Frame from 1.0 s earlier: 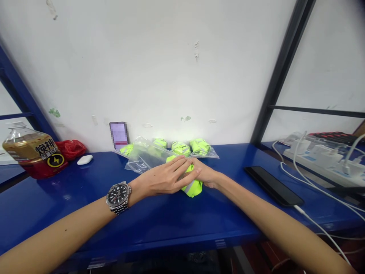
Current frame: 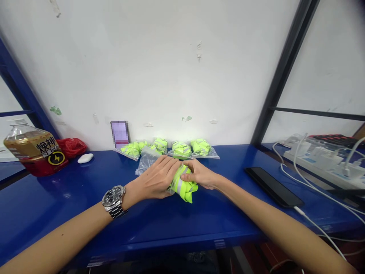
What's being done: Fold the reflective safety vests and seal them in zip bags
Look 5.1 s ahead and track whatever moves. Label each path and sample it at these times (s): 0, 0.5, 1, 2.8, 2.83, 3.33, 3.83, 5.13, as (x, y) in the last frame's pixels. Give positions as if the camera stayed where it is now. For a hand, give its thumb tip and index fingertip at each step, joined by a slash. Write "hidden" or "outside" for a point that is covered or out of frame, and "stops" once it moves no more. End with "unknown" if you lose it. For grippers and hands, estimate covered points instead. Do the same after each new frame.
neon yellow reflective safety vest: (184, 183) (179, 177) (165, 170) (162, 170) (162, 170) (162, 172) (161, 171) (170, 162)
clear plastic zip bag: (151, 162) (158, 166) (165, 172) (165, 172) (165, 171) (165, 173) (164, 173) (170, 159)
left hand: (176, 184)/(184, 166) (189, 184)/(190, 161) (189, 183)/(196, 165) (193, 179)/(203, 163) (193, 179)/(203, 163) (193, 182)/(203, 167) (196, 179)/(204, 157) (159, 145)/(159, 138)
right hand: (180, 180)/(179, 172) (182, 172)/(180, 165) (181, 171)/(185, 173) (183, 167)/(187, 172) (183, 167)/(187, 172) (183, 171)/(190, 175) (180, 162)/(182, 169) (188, 143)/(184, 139)

